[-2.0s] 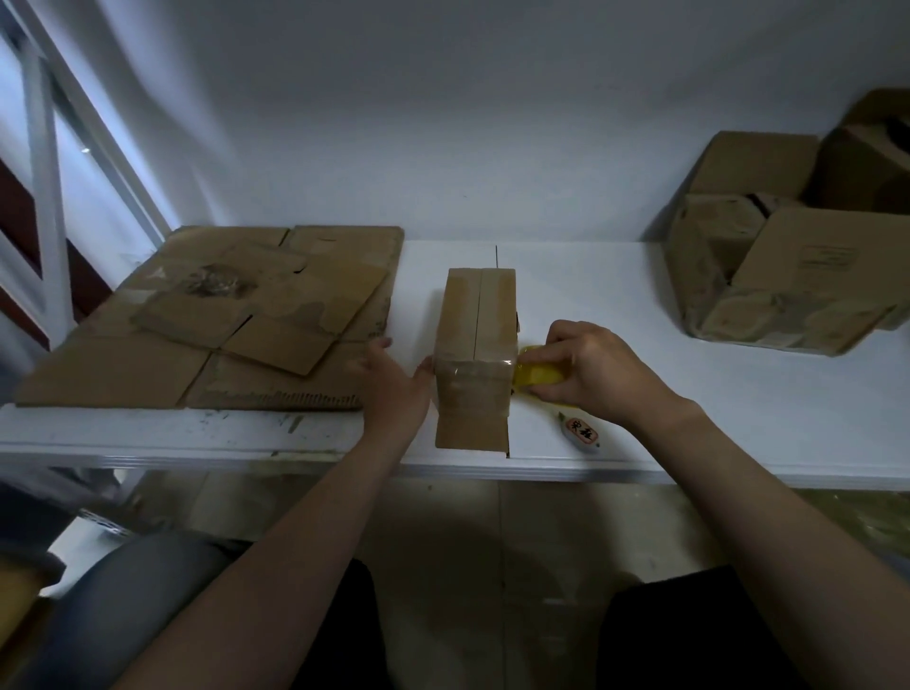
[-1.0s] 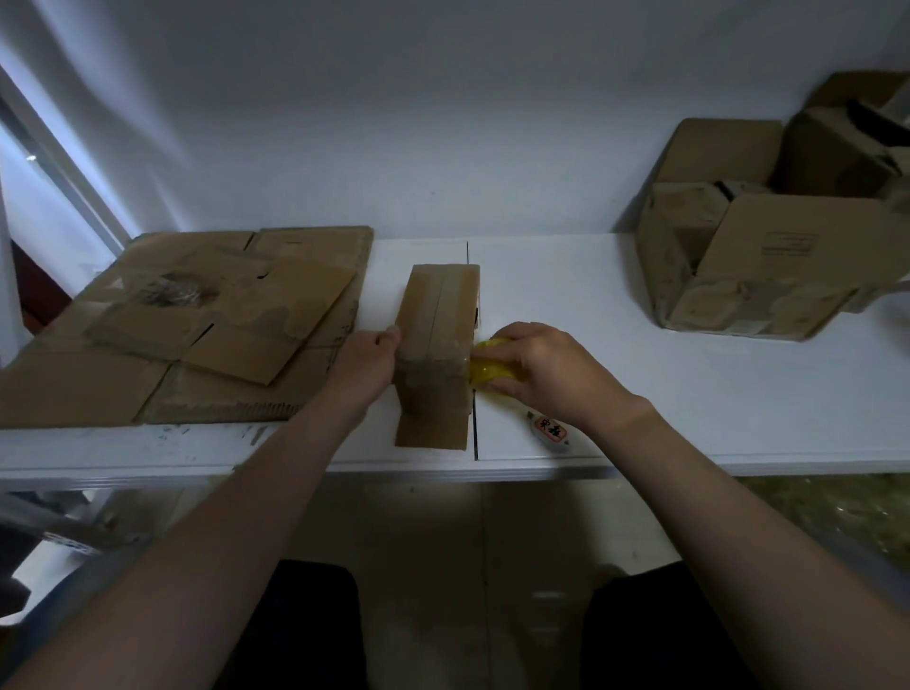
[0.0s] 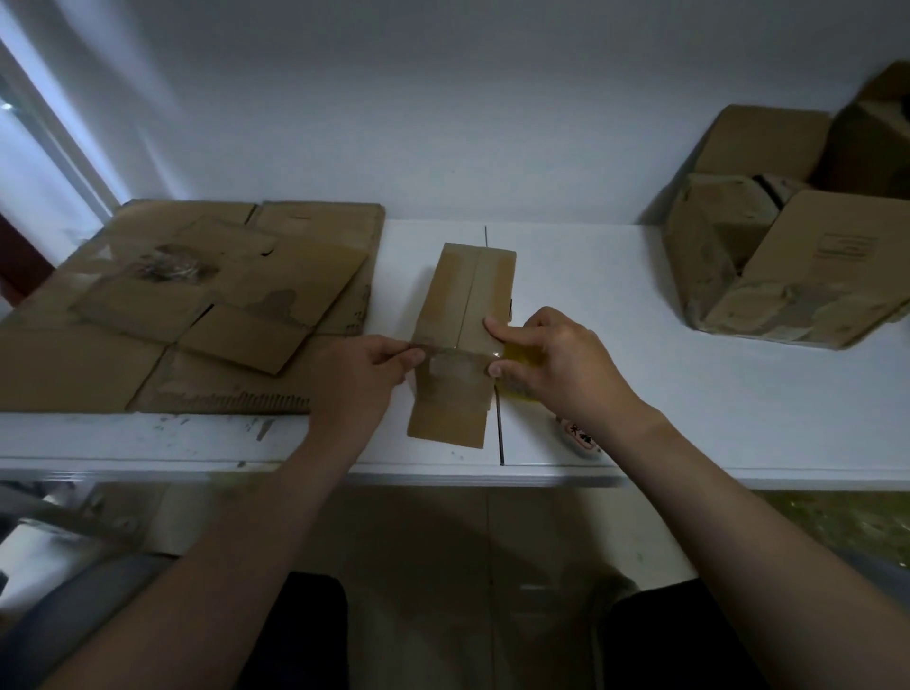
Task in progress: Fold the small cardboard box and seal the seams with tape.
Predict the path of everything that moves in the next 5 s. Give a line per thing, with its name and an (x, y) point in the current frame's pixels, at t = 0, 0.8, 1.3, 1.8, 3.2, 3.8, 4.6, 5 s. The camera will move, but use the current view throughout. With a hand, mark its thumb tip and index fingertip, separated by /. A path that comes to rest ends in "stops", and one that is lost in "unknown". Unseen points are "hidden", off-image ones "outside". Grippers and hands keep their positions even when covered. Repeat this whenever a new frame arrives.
small cardboard box: (462, 341) (470, 311) (475, 305) (472, 302) (464, 420) (440, 398) (449, 420) (467, 436)
yellow tape roll: (515, 367) (500, 372) (503, 363) (492, 369) (422, 393) (448, 420) (409, 415) (414, 414)
left hand: (417, 349)/(419, 346) (427, 323)/(420, 296) (466, 333)/(435, 294) (469, 350)/(430, 294) (427, 364)/(418, 293) (471, 383)/(447, 339) (425, 364)/(421, 371) (426, 364)/(426, 375)
right hand: (491, 366)/(487, 321) (481, 396)/(486, 313) (483, 375)/(499, 336) (468, 377)/(486, 342) (476, 356)/(491, 283) (468, 346)/(499, 312) (474, 377)/(522, 283) (575, 443)/(607, 443)

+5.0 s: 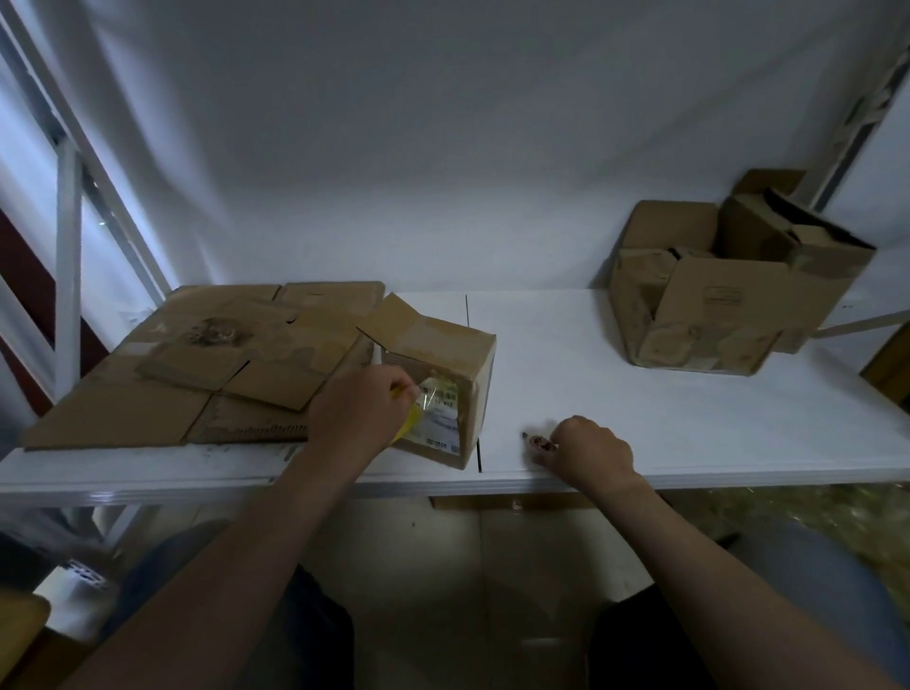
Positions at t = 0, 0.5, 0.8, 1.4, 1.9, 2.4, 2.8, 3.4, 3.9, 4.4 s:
small cardboard box: (438, 384) (438, 384) (438, 384) (438, 384) (438, 384) (438, 384) (398, 391) (393, 377) (400, 378) (412, 368)
yellow tape roll: (407, 417) (408, 415) (400, 425) (394, 431) (374, 460) (362, 480) (354, 484) (340, 478) (342, 468) (366, 416)
small white box cutter: (540, 447) (541, 372) (452, 400) (441, 395) (493, 442) (517, 444) stops
left hand: (414, 380)/(415, 390) (414, 376)/(418, 384) (412, 376)/(414, 384) (410, 379)/(411, 388) (393, 404)/(393, 405) (383, 416)/(382, 417) (377, 415)/(376, 414) (356, 414)/(358, 413) (351, 420)/(351, 401) (361, 398)/(347, 370)
right hand: (534, 449)/(560, 450) (536, 380)/(542, 382) (445, 405)/(459, 406) (442, 398)/(461, 402) (492, 444)/(498, 444) (512, 426)/(517, 413) (405, 387)/(419, 342) (402, 375)/(419, 325) (430, 374)/(464, 311) (409, 413)/(468, 343)

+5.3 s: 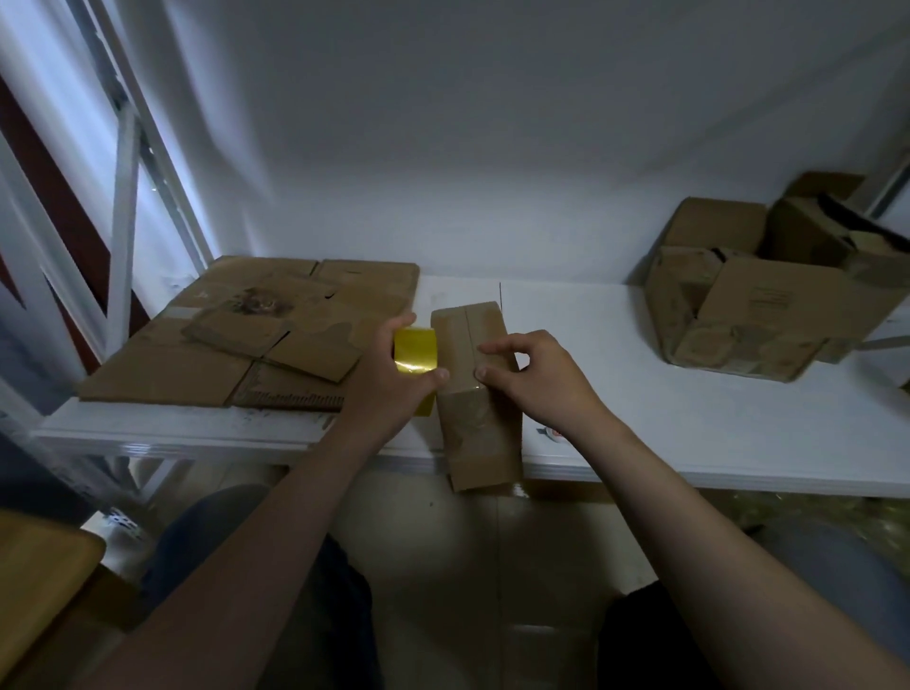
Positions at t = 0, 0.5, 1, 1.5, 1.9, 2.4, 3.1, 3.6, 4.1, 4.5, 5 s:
yellow tape roll: (415, 363) (424, 386) (408, 370) (435, 386) (470, 369) (498, 370) (535, 383) (538, 393) (533, 403) (529, 409) (516, 404)
left hand: (446, 369)/(416, 312) (454, 412)/(428, 340) (422, 358)/(403, 326) (428, 329)/(444, 337) (430, 329)/(429, 331) (423, 333)/(424, 328) (489, 361)/(469, 356) (487, 391)/(472, 367) (480, 412)/(481, 402) (468, 408)/(476, 402) (472, 390)/(468, 397)
right hand: (478, 367)/(481, 349) (483, 417)/(487, 379) (478, 386)/(487, 354) (408, 394)/(443, 318) (463, 389)/(462, 339) (499, 388)/(485, 349) (525, 402)/(515, 367) (533, 410)/(523, 377) (527, 417)/(516, 391) (527, 432)/(511, 404) (514, 431)/(499, 401)

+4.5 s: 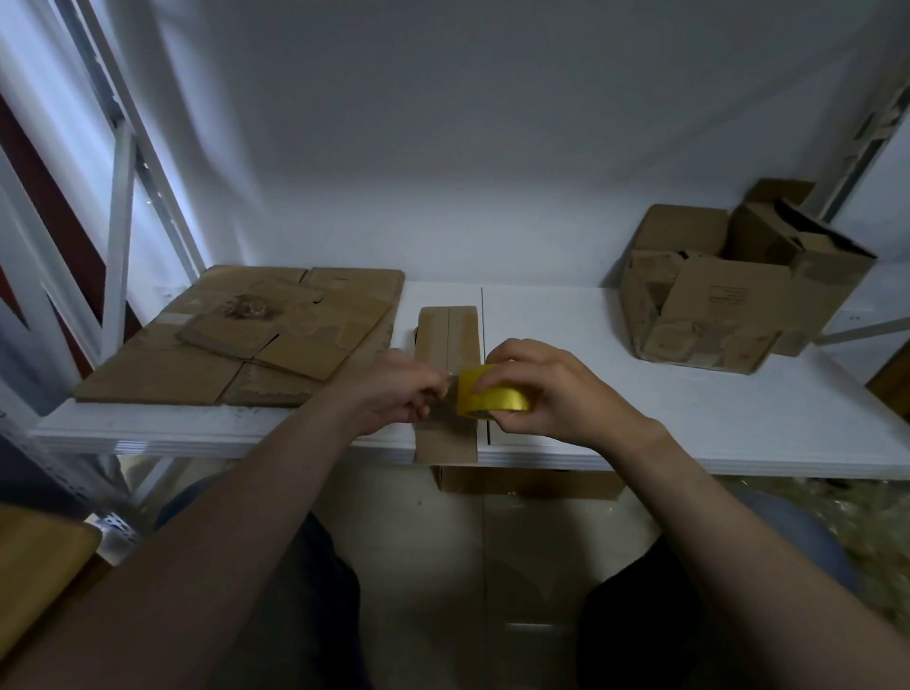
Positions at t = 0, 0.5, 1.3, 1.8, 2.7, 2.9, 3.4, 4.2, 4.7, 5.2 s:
small cardboard box: (446, 381) (446, 381) (446, 381) (446, 381) (446, 381) (446, 381) (443, 351) (445, 369) stops
yellow tape roll: (493, 393) (482, 388) (513, 395) (534, 375) (502, 376) (500, 374) (499, 372) (488, 366) stops
left hand: (441, 395)/(449, 391) (444, 378)/(441, 385) (392, 340)/(400, 355) (384, 361)/(395, 374) (406, 363)/(417, 368) (409, 362)/(417, 363) (479, 385)/(471, 355) (455, 352)/(435, 312) (446, 358)/(415, 311) (445, 358)/(392, 339)
right hand: (492, 413)/(477, 389) (480, 413)/(466, 385) (502, 404)/(493, 367) (524, 394)/(514, 362) (491, 391)/(484, 364) (492, 388)/(485, 362) (487, 387)/(478, 361) (467, 358)/(468, 323) (460, 366)/(463, 337) (457, 365)/(460, 334)

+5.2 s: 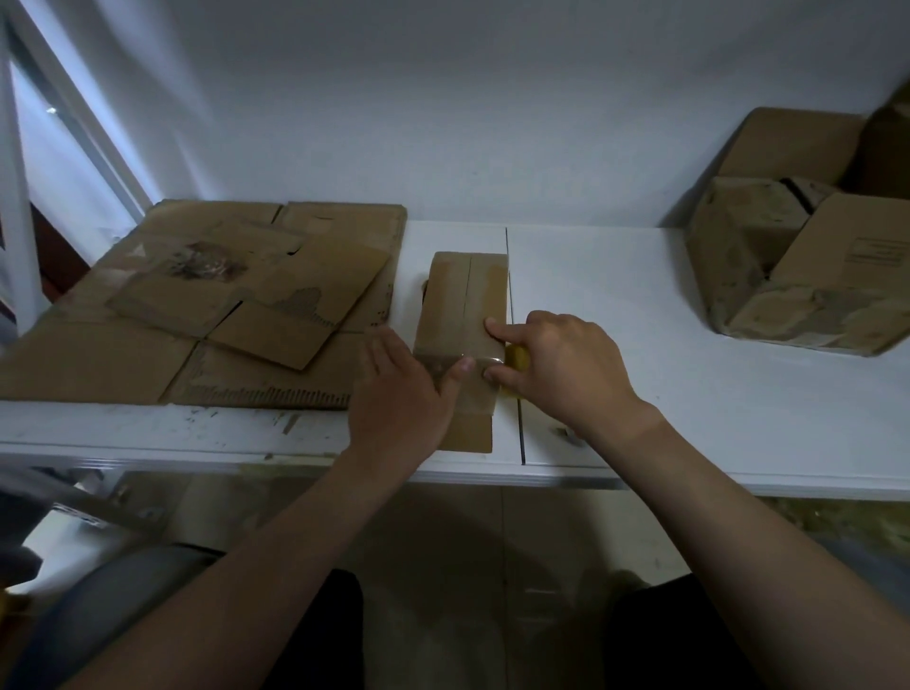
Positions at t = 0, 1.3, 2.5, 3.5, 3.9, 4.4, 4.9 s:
small cardboard box: (462, 341) (459, 324) (541, 356) (445, 329) (435, 336) (461, 345) (461, 345)
yellow tape roll: (518, 360) (508, 365) (412, 436) (411, 399) (386, 390) (395, 440) (392, 435)
small white box cutter: (572, 434) (572, 434) (572, 434) hidden hidden (588, 432) (601, 382)
left hand: (465, 355)/(389, 319) (496, 351)/(434, 301) (457, 343)/(402, 294) (459, 403)/(441, 335) (431, 378)/(420, 361) (443, 386)/(448, 362) (440, 357)/(434, 359)
right hand: (483, 363)/(486, 314) (491, 390)/(492, 332) (482, 321)/(510, 169) (462, 331)/(486, 302) (454, 333)/(490, 295) (578, 434)/(588, 425) (589, 384)/(596, 399)

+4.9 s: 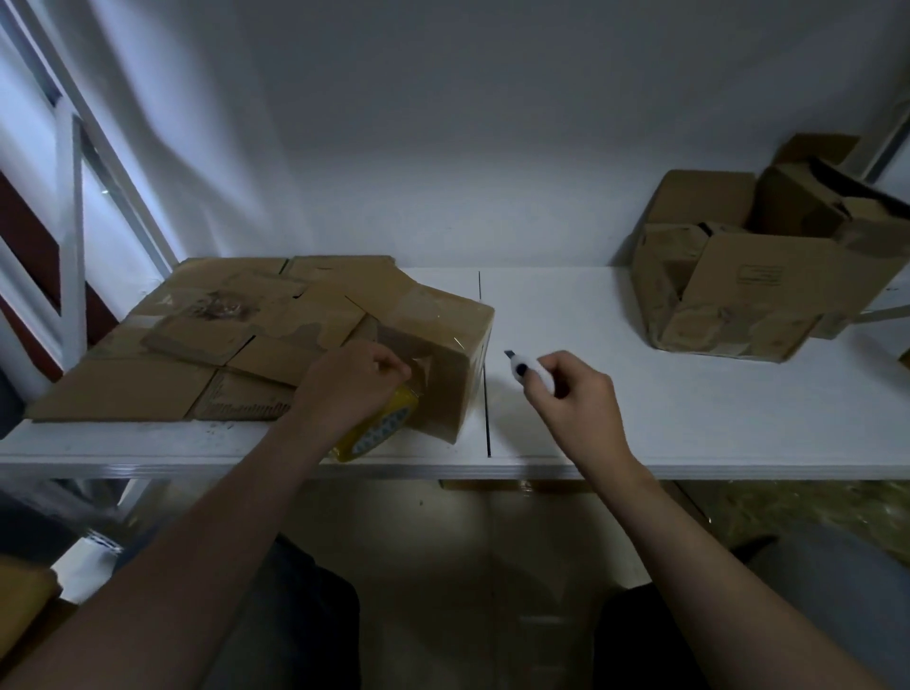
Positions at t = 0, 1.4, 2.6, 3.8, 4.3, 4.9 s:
small cardboard box: (431, 356) (431, 356) (431, 356) (413, 350) (415, 350) (405, 346)
yellow tape roll: (375, 423) (370, 424) (368, 448) (367, 437) (383, 462) (427, 478)
small white box cutter: (529, 371) (443, 372) (523, 417) hidden hidden hidden
left hand: (411, 360)/(408, 364) (405, 357)/(401, 363) (392, 386)/(401, 391) (386, 367)/(398, 381) (392, 403)/(397, 383) (393, 425)/(368, 417)
right hand: (523, 375)/(529, 386) (444, 383)/(464, 388) (535, 415)/(525, 396) (430, 357)/(411, 319) (408, 380)/(420, 342) (430, 388)/(432, 407)

